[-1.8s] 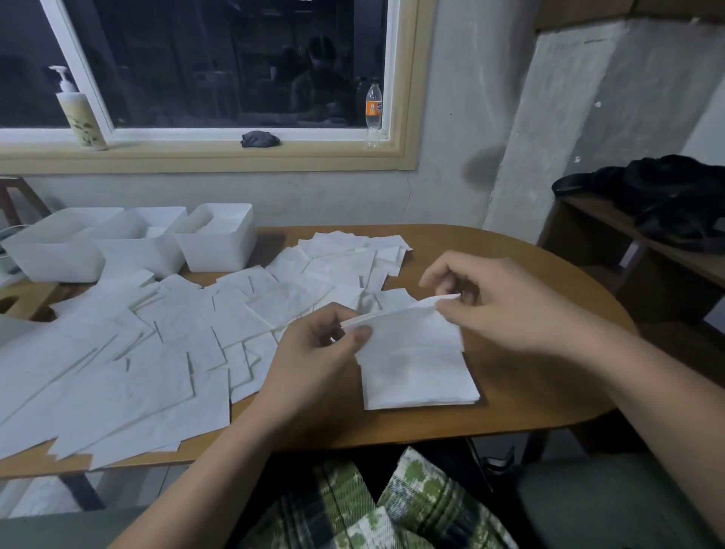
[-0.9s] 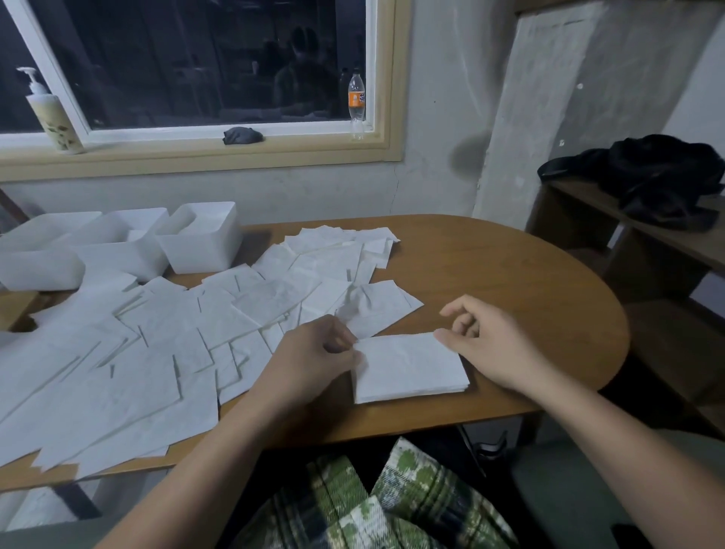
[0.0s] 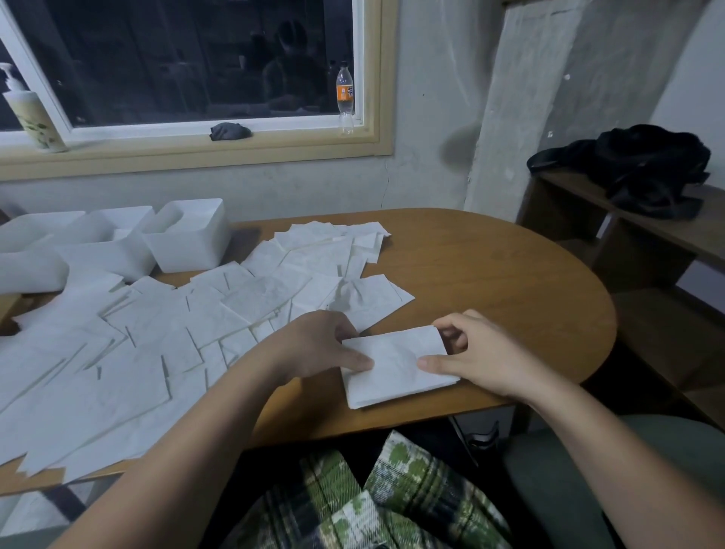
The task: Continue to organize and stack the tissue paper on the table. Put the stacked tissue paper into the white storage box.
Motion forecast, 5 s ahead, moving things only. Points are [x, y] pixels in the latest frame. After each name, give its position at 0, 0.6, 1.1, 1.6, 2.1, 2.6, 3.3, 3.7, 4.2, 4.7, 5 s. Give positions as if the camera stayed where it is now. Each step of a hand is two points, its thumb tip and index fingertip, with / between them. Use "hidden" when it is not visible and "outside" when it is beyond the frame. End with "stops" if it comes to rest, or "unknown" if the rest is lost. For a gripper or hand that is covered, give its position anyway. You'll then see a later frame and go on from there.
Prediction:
stack of white tissues: [398, 366] [384, 350] [386, 356] [383, 353] [381, 354] [380, 343] [369, 320] [265, 253] [127, 224] [117, 227] [121, 235]
left hand: [374, 358]/[359, 340] [359, 342]/[352, 306] [360, 307]/[357, 319] [338, 308]/[345, 312] [337, 285]/[349, 304] [373, 336]/[351, 291] [345, 303]/[340, 287] [236, 258]/[228, 242] [86, 229]/[80, 226] [78, 224]/[73, 201] [87, 239]/[98, 211]
right hand: [419, 361]/[428, 328] [417, 356]/[420, 305] [419, 313]/[415, 317] [424, 314]/[418, 310] [424, 301]/[416, 304] [407, 289]/[412, 285] [406, 316]/[413, 268] [290, 226]/[288, 200] [130, 191]/[132, 180] [124, 202]/[125, 198] [124, 215]/[125, 209]

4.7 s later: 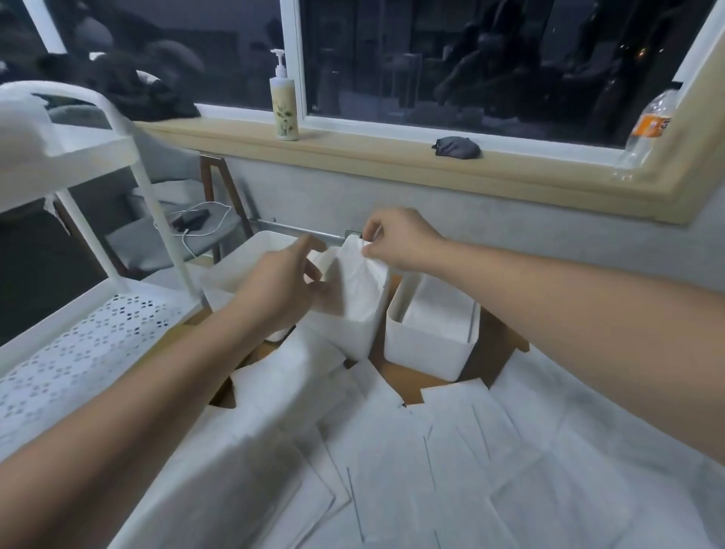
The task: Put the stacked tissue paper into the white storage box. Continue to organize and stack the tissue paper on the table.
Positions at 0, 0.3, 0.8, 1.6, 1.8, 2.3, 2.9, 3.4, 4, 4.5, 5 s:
left hand: [322, 279]/[324, 247] [322, 294]/[340, 258] [340, 303]/[368, 279] [393, 319]/[408, 296] [463, 396]/[479, 365] outside outside outside outside outside outside
right hand: [367, 251]/[369, 243] [362, 265]/[363, 257] [375, 278]/[376, 264] [462, 340]/[454, 311] [555, 422]/[540, 383] outside outside outside outside outside outside

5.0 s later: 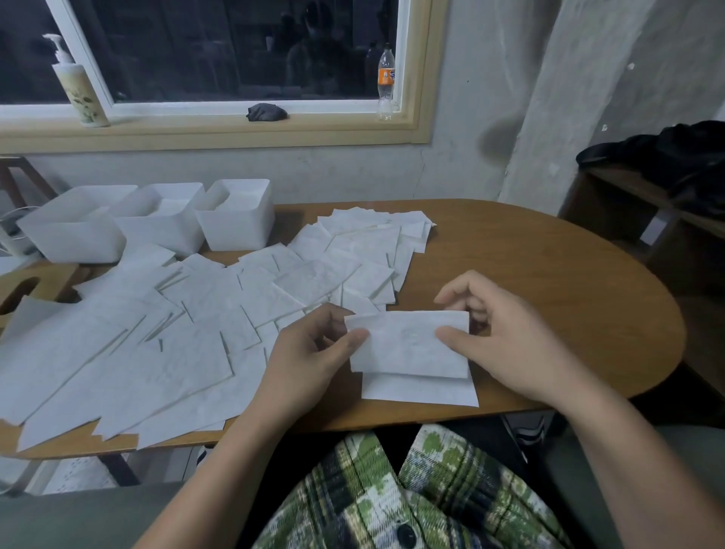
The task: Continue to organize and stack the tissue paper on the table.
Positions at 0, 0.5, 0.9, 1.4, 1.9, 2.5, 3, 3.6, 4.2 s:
white tissue sheet: [409, 343] [417, 361] [420, 372] [417, 376] [417, 376] [417, 376] [417, 376] hidden hidden
white tissue sheet: hidden hidden [362, 306] [362, 306] [365, 309] [355, 304] [424, 335] [422, 372] [422, 367]
left hand: [359, 329]/[350, 338] [374, 338]/[364, 341] [378, 353]/[368, 341] [362, 341]/[362, 327] [355, 315]/[351, 313] [364, 303]/[367, 302] [379, 317]/[375, 316] [385, 347]/[370, 324] [370, 357]/[362, 331]
right hand: [440, 333]/[442, 311] [454, 337]/[455, 328] [452, 353]/[456, 336] [441, 361]/[437, 354] [435, 366]/[436, 358] [441, 352]/[443, 341] [456, 347]/[458, 311] [455, 348]/[459, 322] [455, 351]/[461, 325]

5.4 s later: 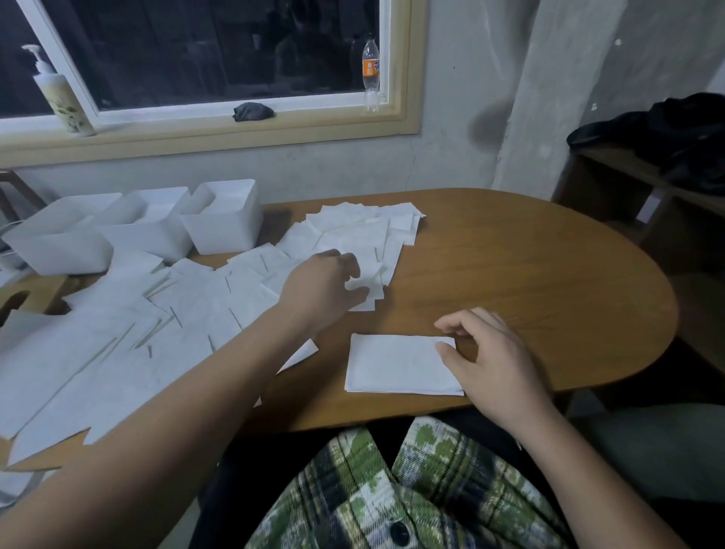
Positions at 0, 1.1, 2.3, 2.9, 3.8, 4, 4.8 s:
white tissue sheet: [365, 278] [405, 272] [407, 361] stops
white tissue sheet: [298, 280] [298, 280] [298, 280] [298, 280] [311, 279] [305, 281] [418, 335]
left hand: [367, 287]/[356, 274] [380, 247]/[379, 250] [352, 367]/[339, 381] [320, 307]/[312, 304] [288, 288]/[291, 286] [284, 272]/[288, 271] [366, 308]/[371, 301]
right hand: [443, 347]/[438, 335] [444, 329]/[457, 299] [447, 344]/[451, 328] [448, 346]/[450, 341] [443, 348]/[445, 343] [445, 347]/[444, 343] [456, 333]/[447, 317]

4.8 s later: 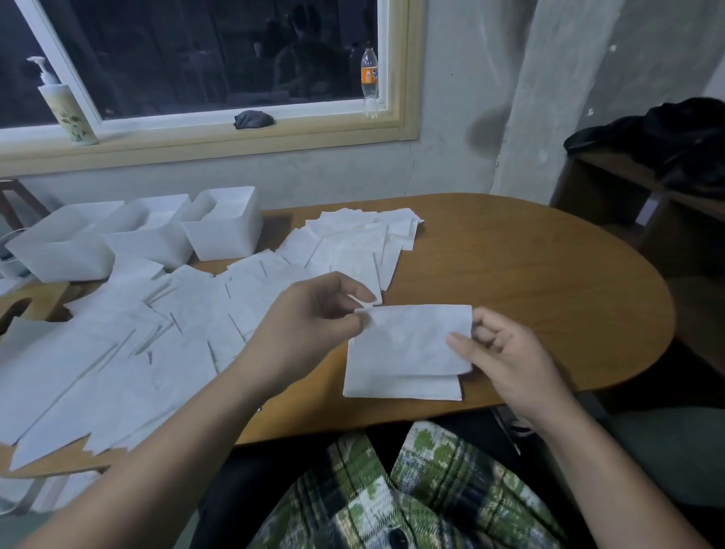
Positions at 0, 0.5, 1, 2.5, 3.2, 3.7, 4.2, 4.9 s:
white tissue sheet: [411, 340] [402, 364] [403, 373] [403, 373] [403, 373] hidden hidden hidden
white tissue sheet: hidden hidden hidden [424, 301] [411, 342] [401, 364] [403, 371] [403, 371]
left hand: [363, 313]/[368, 306] [358, 330]/[359, 341] [351, 322]/[350, 323] [386, 276]/[388, 277] [355, 337]/[349, 346] [354, 362]/[344, 359] [352, 315]/[351, 305] [355, 302]/[369, 264]
right hand: [452, 337]/[443, 322] [440, 354]/[445, 317] [440, 355]/[440, 324] [448, 329]/[462, 298] [458, 335]/[465, 316] [445, 361]/[445, 333] [443, 353]/[443, 347] [446, 349]/[445, 343]

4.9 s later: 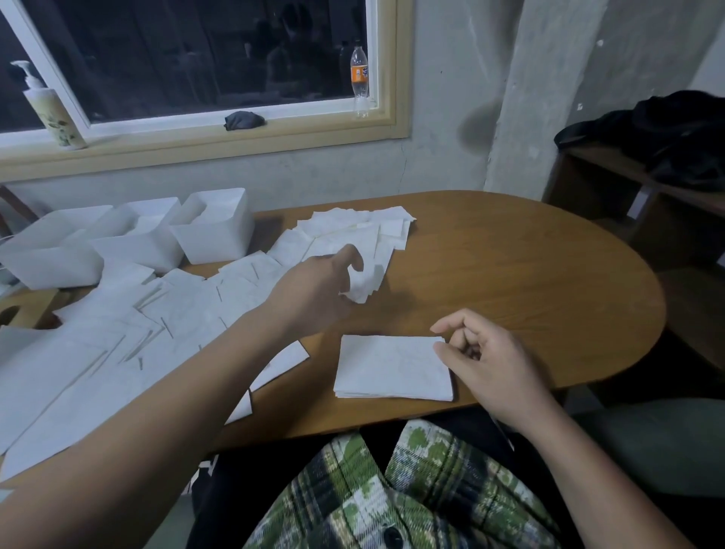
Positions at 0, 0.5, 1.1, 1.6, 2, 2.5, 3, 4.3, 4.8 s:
white tissue sheet: [352, 282] [403, 286] [401, 329] [392, 361] [393, 366] [393, 366] [393, 366] [393, 366] hidden
white tissue sheet: hidden hidden hidden [356, 276] [356, 276] [367, 275] [370, 268] [408, 310] [392, 359]
white tissue sheet: hidden hidden hidden hidden hidden hidden [367, 292] [351, 312] [351, 312]
left hand: [346, 302]/[360, 264] [371, 271]/[374, 251] [353, 305]/[349, 309] [348, 346]/[341, 344] [345, 321]/[337, 313] [349, 279]/[357, 268] [348, 282]/[355, 279] [355, 293]/[353, 308] [351, 349]/[341, 350]
right hand: [438, 347]/[437, 341] [438, 330]/[451, 304] [459, 327]/[464, 329] [442, 350]/[446, 336] [441, 345]/[446, 340] [442, 343]/[445, 345] [442, 342]/[445, 345] [459, 322]/[458, 326] [441, 358]/[441, 324]

